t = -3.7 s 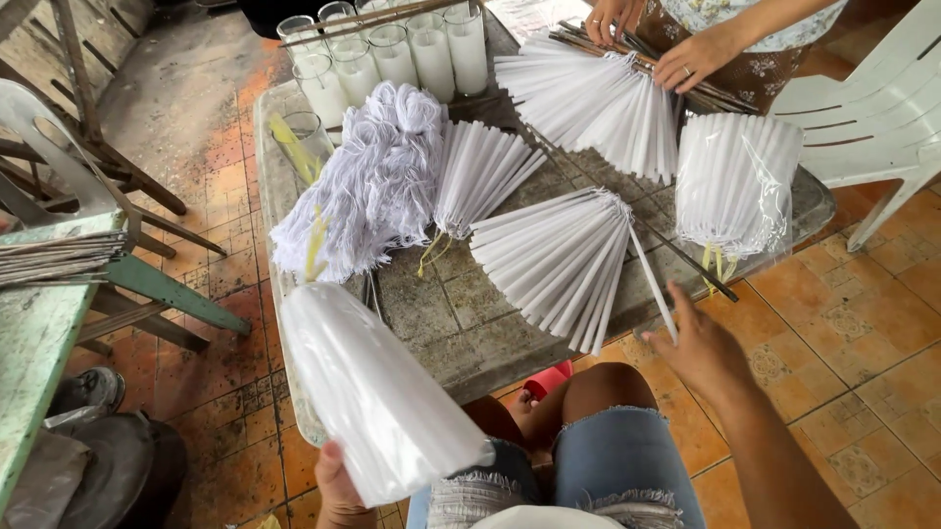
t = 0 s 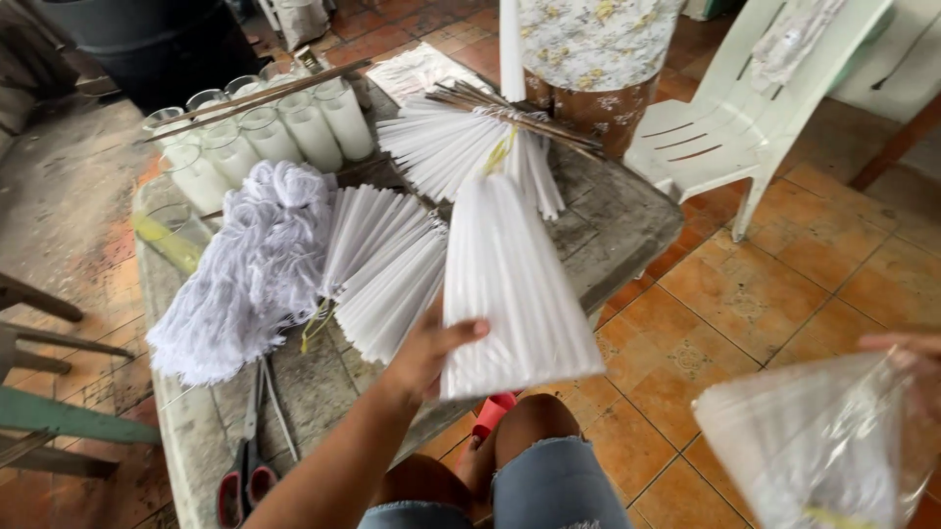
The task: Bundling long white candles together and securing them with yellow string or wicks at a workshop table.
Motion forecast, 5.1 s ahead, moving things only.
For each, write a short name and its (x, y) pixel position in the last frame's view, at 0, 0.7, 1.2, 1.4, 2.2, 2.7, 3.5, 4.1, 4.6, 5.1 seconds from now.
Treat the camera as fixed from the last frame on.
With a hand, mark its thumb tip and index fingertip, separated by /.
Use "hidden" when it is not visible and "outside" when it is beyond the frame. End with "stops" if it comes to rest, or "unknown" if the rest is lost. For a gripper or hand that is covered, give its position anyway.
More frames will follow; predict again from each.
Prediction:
plastic-wrapped bundle of white candles: (507, 294) (595, 225) (584, 221) stops
plastic-wrapped bundle of white candles: (806, 441) (668, 434) (656, 444) (599, 441) (346, 358) (348, 367) (321, 421) (328, 394) (323, 400) (316, 408)
left hand: (493, 322)/(493, 277) (646, 266)/(661, 215) (596, 335)/(634, 316) (545, 491)/(528, 412) (344, 431)/(268, 367) (352, 427)/(301, 366) (306, 386)/(292, 370) (270, 269)/(247, 286) (263, 295)/(280, 316) (277, 326)/(265, 316)
right hand: (885, 377)/(854, 359) (717, 441)/(698, 432) (696, 409)/(672, 399) (650, 372)/(629, 356) (389, 301)/(386, 254) (374, 415)/(367, 358) (332, 422)/(323, 329) (332, 409)/(333, 305) (339, 405)/(335, 301) (322, 410)/(316, 290)

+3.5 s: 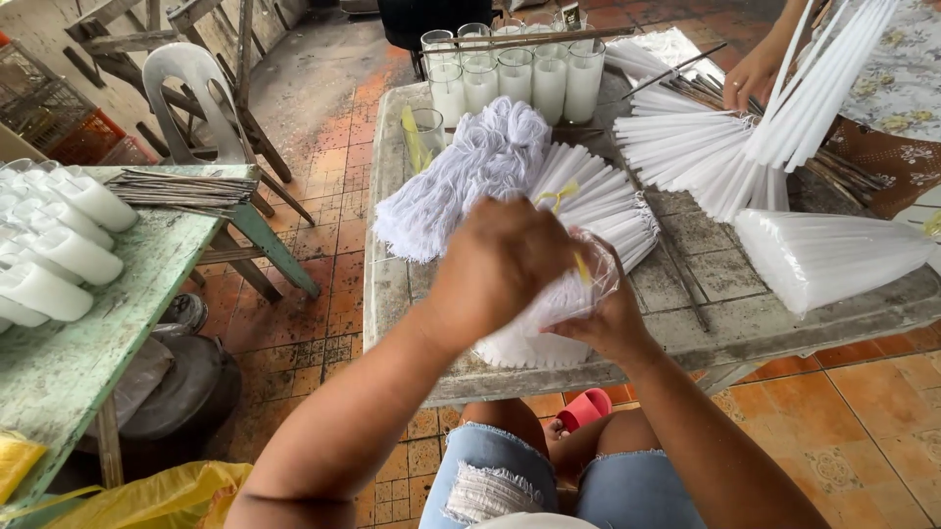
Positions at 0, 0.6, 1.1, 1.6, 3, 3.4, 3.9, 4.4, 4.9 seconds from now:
plastic-wrapped bundle of white candles: (541, 316) (541, 300) (538, 302) (534, 305) (543, 315) (538, 318) (536, 313) (532, 316) (523, 322)
left hand: (584, 274)/(581, 256) (574, 171)/(545, 179) (577, 187)/(570, 212) (568, 218)/(556, 208) (556, 356)/(533, 294) (556, 290)/(536, 277) (549, 274)/(531, 220) (550, 281)/(530, 281) (530, 269)/(519, 270)
right hand: (537, 324)/(565, 243) (539, 314)/(580, 227) (540, 314)/(574, 226) (548, 307)/(576, 208) (524, 226)/(532, 239) (526, 240)/(543, 245) (531, 253)/(547, 258) (557, 250)/(534, 203) (532, 246)/(533, 249)

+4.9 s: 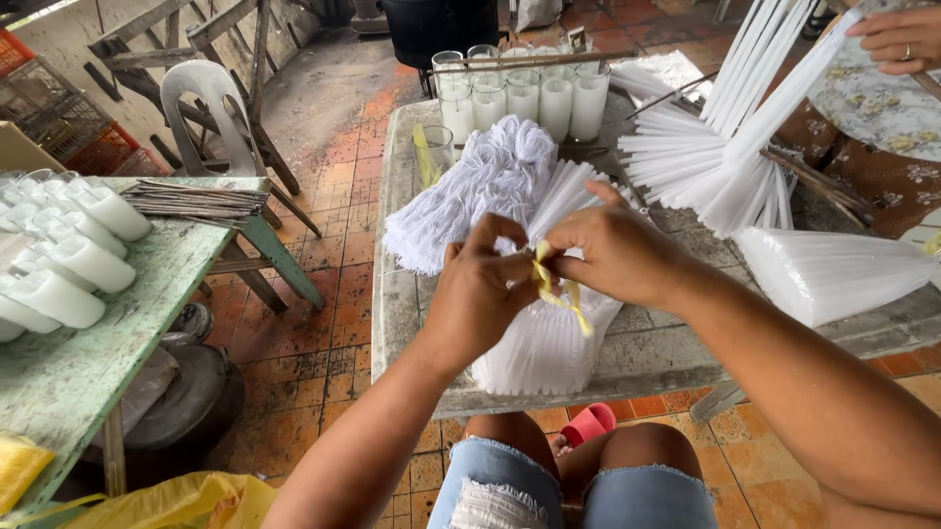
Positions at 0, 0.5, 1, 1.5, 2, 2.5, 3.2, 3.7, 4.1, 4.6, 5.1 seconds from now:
plastic-wrapped bundle of white candles: (535, 338) (543, 329) (540, 324) (536, 328) (526, 337) (519, 327) (530, 331) (524, 332) (523, 334) (518, 339) (526, 341)
left hand: (543, 286)/(531, 287) (547, 281)/(525, 283) (543, 279)/(498, 283) (544, 285)/(502, 282) (536, 273)/(527, 269) (506, 307)/(498, 260) (507, 276)/(506, 255) (519, 290)/(510, 266) (541, 271)/(533, 260) (544, 343)/(527, 249) (579, 311)/(570, 279)
right hand: (544, 265)/(545, 268) (570, 247)/(565, 223) (669, 229)/(651, 204) (670, 274)/(658, 196) (509, 294)/(513, 278) (510, 292)/(516, 285) (517, 286)/(513, 262) (520, 293)/(514, 256) (513, 308)/(513, 268) (505, 293)/(499, 282) (506, 284)/(515, 266)

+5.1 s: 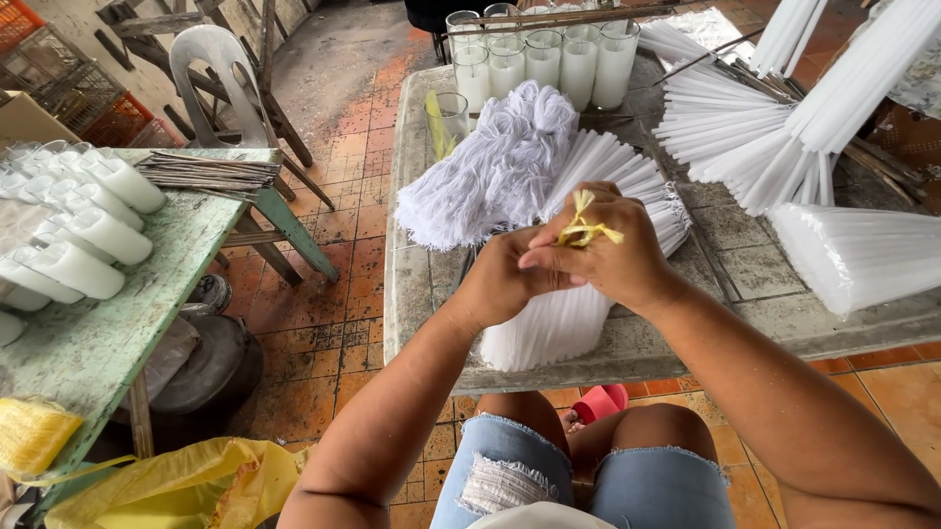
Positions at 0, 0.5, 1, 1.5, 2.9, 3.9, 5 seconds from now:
plastic-wrapped bundle of white candles: (544, 320) (546, 318) (548, 319) (566, 318) (552, 322) (554, 334) (557, 329)
left hand: (601, 291)/(593, 255) (587, 287)/(581, 246) (590, 307)/(582, 261) (611, 284)/(608, 274) (596, 225)/(584, 222) (615, 311)/(613, 253) (581, 268)/(571, 263)
right hand: (524, 260)/(534, 241) (593, 264)/(589, 252) (578, 256)/(576, 247) (641, 274)/(632, 157) (525, 277)/(520, 284) (530, 275)/(516, 247) (548, 296)/(565, 292)

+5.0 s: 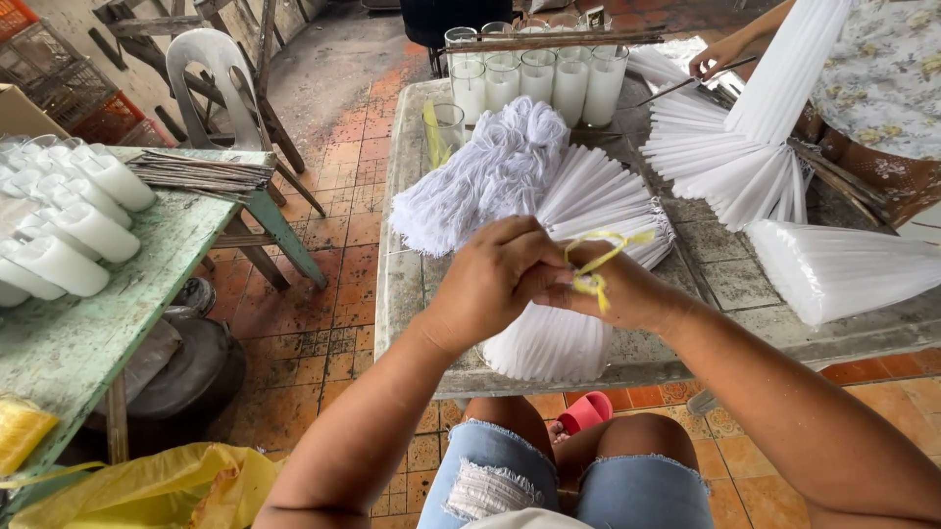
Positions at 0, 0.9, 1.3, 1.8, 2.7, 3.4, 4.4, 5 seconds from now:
plastic-wrapped bundle of white candles: (547, 331) (548, 332) (550, 322) (557, 325) (558, 319) (559, 309) (560, 294) (546, 279)
left hand: (572, 272)/(562, 267) (583, 322)/(574, 290) (607, 295)/(603, 287) (614, 285)/(631, 247) (623, 216)/(622, 228) (596, 186)/(585, 167) (432, 99)/(417, 102) (411, 97)/(417, 101)
right hand: (539, 300)/(556, 296) (520, 300)/(524, 275) (625, 312)/(619, 140) (561, 313)/(552, 302) (536, 275)/(538, 296) (551, 269)/(531, 262) (552, 273)/(559, 284) (546, 278)/(553, 286)

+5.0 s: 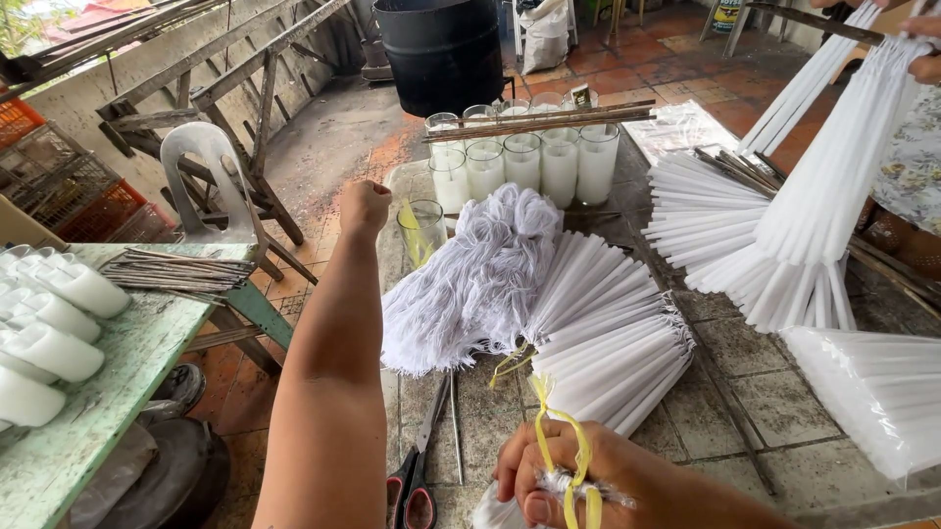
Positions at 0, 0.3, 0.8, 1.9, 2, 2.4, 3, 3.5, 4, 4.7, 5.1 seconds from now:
plastic-wrapped bundle of white candles: (522, 507) (517, 500) (519, 512) outside outside outside outside outside outside outside outside
thin yellow tying string: hidden (414, 232) (411, 208) (536, 469) (538, 459) (516, 472) (484, 491) (475, 497) (476, 446) (497, 465) (471, 486)
left hand: (384, 198)/(391, 201) (410, 203)/(408, 205) (396, 164)/(398, 166) (551, 526)/(558, 424) outside/(538, 427) (513, 467)/(512, 451) (476, 506)/(467, 419) outside/(429, 440) (374, 397)/(387, 395) (481, 470)/(493, 455) (449, 495)/(448, 498)
right hand: (520, 511)/(532, 513) (524, 491)/(535, 505) (529, 508)/(536, 511) (548, 506)/(537, 514) (545, 500)/(540, 512) (546, 502)/(546, 513) (553, 483)/(552, 497) (559, 479)/(563, 499) (514, 504)/(516, 517) (513, 491)/(517, 483) (510, 508)/(508, 473)

